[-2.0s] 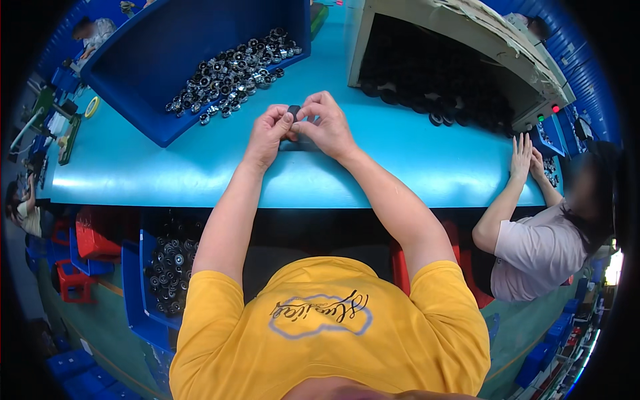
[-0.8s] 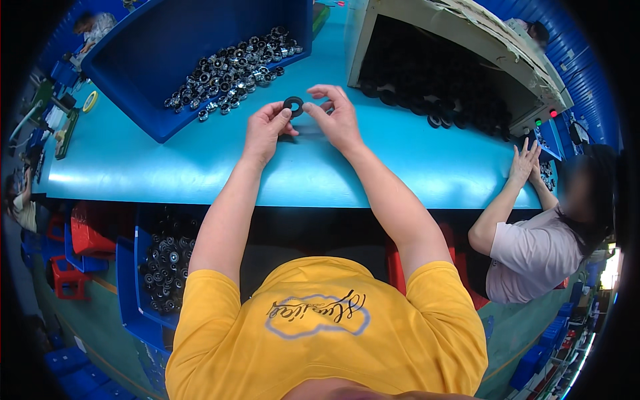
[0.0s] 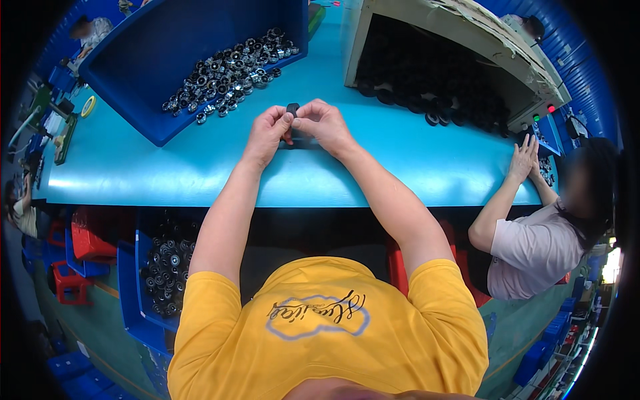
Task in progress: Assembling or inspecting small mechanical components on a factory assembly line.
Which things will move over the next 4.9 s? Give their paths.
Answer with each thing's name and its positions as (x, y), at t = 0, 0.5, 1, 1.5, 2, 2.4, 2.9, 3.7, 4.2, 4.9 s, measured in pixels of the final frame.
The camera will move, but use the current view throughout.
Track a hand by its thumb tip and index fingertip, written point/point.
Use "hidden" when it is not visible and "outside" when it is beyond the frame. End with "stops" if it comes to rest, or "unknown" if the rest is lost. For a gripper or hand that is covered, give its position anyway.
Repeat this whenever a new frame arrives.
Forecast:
black rubber tire: (292, 110) (252, 107) (259, 104) (285, 107) (285, 107) (284, 110) (292, 106) (300, 110) stops
chrome wheel hub: hidden hidden (268, 78) (291, 108) (286, 110) (284, 113) (292, 109) hidden hidden hidden
left hand: (290, 114)/(293, 118) (251, 104)/(258, 105) (246, 102)/(259, 101) (274, 103)/(285, 101) (286, 108)/(292, 101) (289, 112)/(290, 103) (292, 110)/(296, 96) (302, 123)/(302, 99) stops
right hand: (292, 122)/(298, 121) (286, 98)/(288, 94) (269, 82)/(271, 73) (298, 109)/(294, 103) (293, 114)/(295, 102) (290, 121)/(290, 111) (293, 112)/(293, 102) (299, 112)/(301, 105) stops

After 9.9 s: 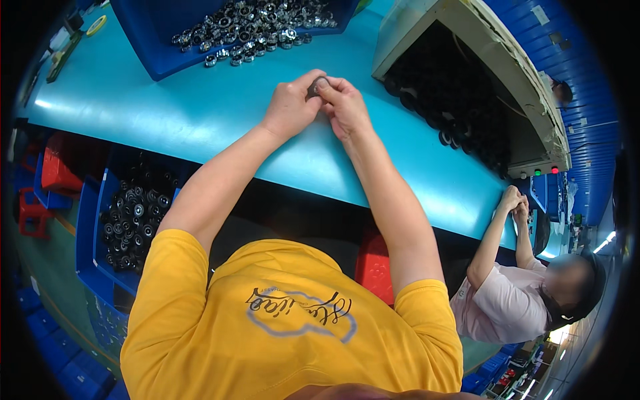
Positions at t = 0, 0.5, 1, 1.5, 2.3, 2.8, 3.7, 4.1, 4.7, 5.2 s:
right hand: (322, 80)/(320, 81) (328, 80)/(322, 80) (324, 81)/(320, 79) (322, 84)/(321, 82) (319, 85)/(323, 81) (320, 81)/(322, 81) (316, 77)/(321, 79) (322, 78)/(316, 81) (322, 91)/(323, 84) (321, 94)/(322, 86)

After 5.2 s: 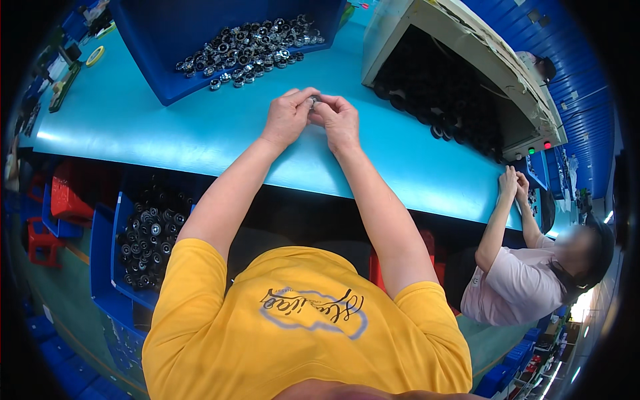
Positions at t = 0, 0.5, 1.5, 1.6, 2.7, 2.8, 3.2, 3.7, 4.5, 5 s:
left hand: (311, 101)/(320, 95) (316, 112)/(320, 92) (319, 119)/(323, 99) (319, 119)/(324, 99) (321, 114)/(323, 93) (326, 119)/(324, 93) (327, 119)/(318, 99) (324, 117)/(320, 93) (311, 110)/(315, 92) (308, 107)/(313, 91)
right hand: (317, 105)/(317, 98) (322, 105)/(322, 97) (311, 105)/(317, 102) (312, 105)/(317, 102) (327, 96)/(321, 96) (330, 96)/(322, 97) (323, 101)/(324, 98) (323, 100)/(324, 99) (316, 106)/(315, 101) (318, 103)/(320, 99)

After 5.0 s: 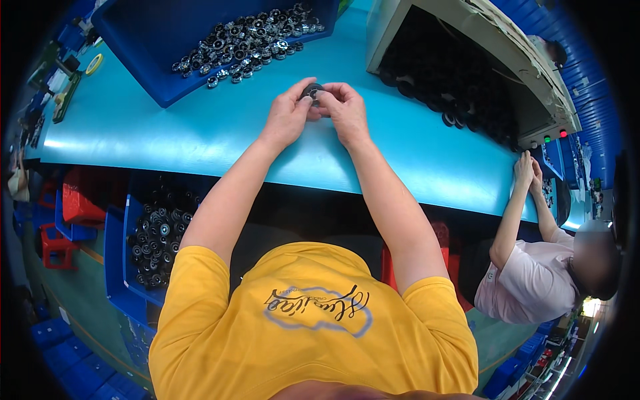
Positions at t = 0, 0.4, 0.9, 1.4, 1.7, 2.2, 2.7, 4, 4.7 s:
left hand: (309, 99)/(314, 82) (310, 101)/(320, 87) (313, 104)/(319, 84) (313, 104)/(319, 83) (318, 103)/(322, 82) (312, 103)/(320, 82) (306, 90)/(311, 85) (306, 89)/(314, 91) (322, 110)/(325, 85)

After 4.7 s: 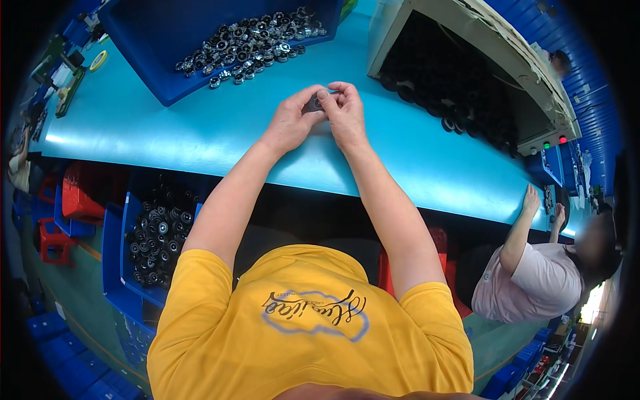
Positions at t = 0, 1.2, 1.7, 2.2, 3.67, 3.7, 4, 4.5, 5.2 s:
black rubber tire: (314, 103) (316, 96) (313, 95) (320, 95) (213, 94) (200, 101) (185, 113) stops
chrome wheel hub: (317, 102) (317, 96) (313, 96) (321, 95) (213, 94) (200, 100) (185, 111) stops
black rubber tire: hidden hidden hidden hidden hidden hidden (388, 84) (308, 88) hidden
left hand: (323, 112)/(326, 88) (317, 102)/(324, 86) (309, 91)/(319, 87) (322, 106)/(325, 92) (221, 108)/(215, 89) (211, 110)/(204, 91) (188, 117)/(177, 99) (300, 101)/(305, 95) (315, 91)/(315, 95)
right hand: (321, 92)/(327, 87) (324, 94)/(323, 88) (324, 93)/(319, 91) (332, 89)/(328, 86) (391, 87)/(391, 88) (394, 90)/(394, 89) (387, 92)/(389, 85) (307, 100)/(311, 102) (399, 71)/(402, 73)

